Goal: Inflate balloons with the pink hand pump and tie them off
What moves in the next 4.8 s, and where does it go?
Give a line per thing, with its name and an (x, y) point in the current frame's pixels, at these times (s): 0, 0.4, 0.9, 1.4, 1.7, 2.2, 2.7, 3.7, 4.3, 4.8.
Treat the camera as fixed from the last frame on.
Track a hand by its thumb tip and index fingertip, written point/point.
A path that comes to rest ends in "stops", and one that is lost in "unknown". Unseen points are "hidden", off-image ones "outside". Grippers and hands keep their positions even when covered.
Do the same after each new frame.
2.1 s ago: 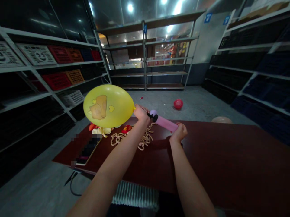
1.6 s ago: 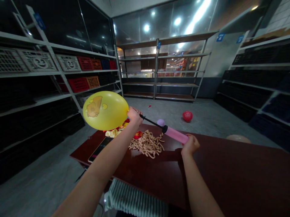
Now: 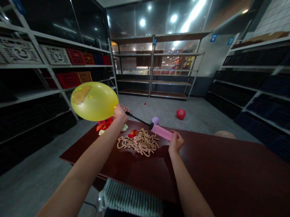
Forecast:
yellow balloon with cartoon print: (95, 101) (96, 97) (119, 97) (109, 98) (105, 94) (172, 120) (161, 110) (150, 105) (163, 104) (164, 106)
pink hand pump: (160, 131) (165, 131) (159, 125) (151, 135) (147, 144) (155, 149) stops
left hand: (122, 103)/(121, 108) (132, 100)/(135, 107) (141, 105)/(143, 110) (132, 112)/(132, 117) (129, 113)/(128, 118) (150, 133)/(151, 137) (153, 136)/(153, 136) (152, 129)/(151, 129) (150, 137)/(150, 137) (152, 127)/(147, 131)
right hand: (173, 134)/(170, 132) (178, 135)/(173, 132) (163, 129)/(165, 127) (151, 139)/(150, 129) (145, 150)/(143, 140) (157, 139)/(150, 133) (154, 140)/(148, 130) (153, 127)/(153, 128) (162, 125)/(163, 124) (160, 126)/(160, 125)

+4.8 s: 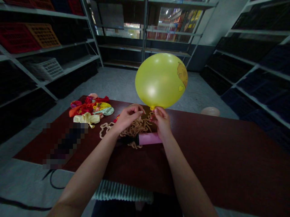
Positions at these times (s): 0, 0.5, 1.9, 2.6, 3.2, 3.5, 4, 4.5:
yellow balloon with cartoon print: (161, 81) (154, 81) (148, 92) (145, 92) (156, 93) (159, 94) (162, 96) (158, 93)
short piece of beige string: (144, 112) (142, 102) (148, 110) (147, 112) (142, 114) (142, 116) (144, 117) (153, 115)
left hand: (143, 112)/(137, 119) (146, 112)/(148, 107) (147, 120)/(151, 118) (143, 109)/(142, 111) (141, 106)/(142, 109) (144, 108)/(144, 111) (145, 109)/(145, 109) (148, 112)/(148, 113)
right hand: (154, 109)/(154, 108) (151, 111)/(151, 109) (146, 114)/(145, 110) (156, 111)/(154, 117) (140, 117)/(138, 120) (138, 120)/(136, 119) (141, 120)/(139, 121) (155, 112)/(154, 116)

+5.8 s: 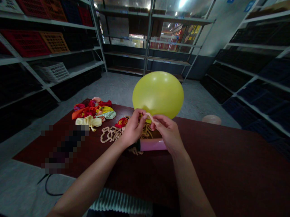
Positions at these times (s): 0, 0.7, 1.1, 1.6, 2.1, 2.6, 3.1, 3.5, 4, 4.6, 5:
yellow balloon with cartoon print: (158, 96) (160, 100) (160, 100) (162, 103) (159, 100) (157, 98) (155, 98) (155, 96) (152, 99) (156, 100) (159, 100)
short piece of beige string: (150, 116) (152, 116) (152, 117) (153, 116) (157, 119) (158, 121) (159, 123) (161, 123) (161, 120) (156, 117) (154, 119)
left hand: (146, 116)/(146, 116) (150, 116)/(147, 118) (151, 117)/(149, 118) (152, 117)/(148, 119) (151, 120)/(152, 117) (153, 122)/(154, 118) (152, 123)/(159, 117) (151, 123)/(159, 119) (151, 122)/(155, 117) (150, 120)/(149, 119) (150, 119)/(149, 120)
right hand: (154, 120)/(152, 119) (154, 120)/(152, 119) (148, 126)/(146, 122) (145, 124)/(146, 122) (151, 123)/(152, 122) (153, 120)/(153, 123) (153, 120)/(153, 121) (152, 121)/(153, 123) (152, 121)/(153, 120) (152, 123)/(151, 120) (152, 122)/(151, 123)

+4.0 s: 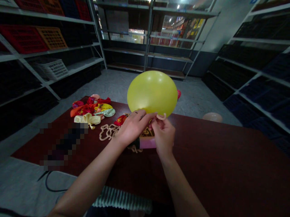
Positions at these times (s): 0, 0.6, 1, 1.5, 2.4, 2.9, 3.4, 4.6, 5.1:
yellow balloon with cartoon print: (152, 95) (155, 97) (159, 97) (161, 97) (155, 96) (161, 98) (161, 97) (156, 97) (163, 100)
short piece of beige string: (161, 117) (156, 114) (153, 117) (153, 119) (155, 120) (152, 119) (152, 119) (155, 118) (149, 116)
left hand: (151, 120)/(155, 114) (150, 117)/(149, 116) (150, 117)/(149, 117) (151, 117)/(150, 118) (150, 121)/(155, 117) (152, 119)/(151, 119) (152, 118)/(151, 120) (153, 119)/(156, 118) (150, 112)/(147, 115)
right hand: (151, 118)/(153, 118) (151, 120)/(151, 118) (152, 120)/(151, 121) (152, 123)/(153, 124) (154, 122)/(156, 122) (153, 122)/(152, 122) (154, 123)/(151, 122) (154, 119)/(153, 117) (150, 120)/(149, 121)

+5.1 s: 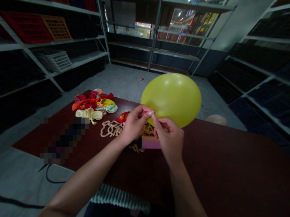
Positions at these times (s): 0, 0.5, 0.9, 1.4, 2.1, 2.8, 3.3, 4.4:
yellow balloon with cartoon print: (171, 100) (176, 100) (174, 98) (164, 97) (188, 65) (129, 83) stops
pink hand pump: (150, 143) (150, 143) (150, 143) (150, 143) (150, 143) (150, 143) (150, 143) (155, 135)
left hand: (155, 111)/(152, 114) (157, 115)/(153, 111) (150, 107)/(153, 116) (143, 103)/(145, 114) (156, 115)/(163, 118) (192, 71)/(189, 64) (132, 105)/(132, 100) (98, 117)/(98, 108)
right hand: (154, 120)/(153, 121) (156, 121)/(154, 121) (154, 124)/(153, 125) (154, 122)/(151, 125) (180, 116)/(174, 123) (183, 115)/(175, 120) (157, 130)/(155, 134) (155, 136)/(154, 134)

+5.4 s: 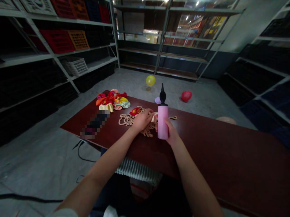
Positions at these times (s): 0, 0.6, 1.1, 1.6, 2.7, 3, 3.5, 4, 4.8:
pink hand pump: (163, 119) (173, 117) (159, 125) (153, 133) (154, 131) (155, 132) (153, 132) (150, 114) (160, 114)
cream balloon: (154, 116) (162, 116) (131, 101) (125, 106) (130, 105) (131, 104) (127, 106) (126, 99) (104, 99)
left hand: (153, 114)/(153, 113) (158, 124)/(157, 130) (128, 101)/(129, 99) (127, 101)/(131, 99) (134, 101)/(139, 107) (136, 103)/(141, 108) (136, 103)/(141, 102) (133, 91)/(136, 93) (116, 92)/(118, 98)
right hand: (163, 117)/(157, 119) (175, 114)/(167, 113) (159, 121)/(151, 122) (151, 130)/(146, 132) (153, 127)/(147, 132) (154, 127)/(147, 130) (151, 128)/(148, 134) (150, 120)/(152, 112) (163, 118)/(166, 111)

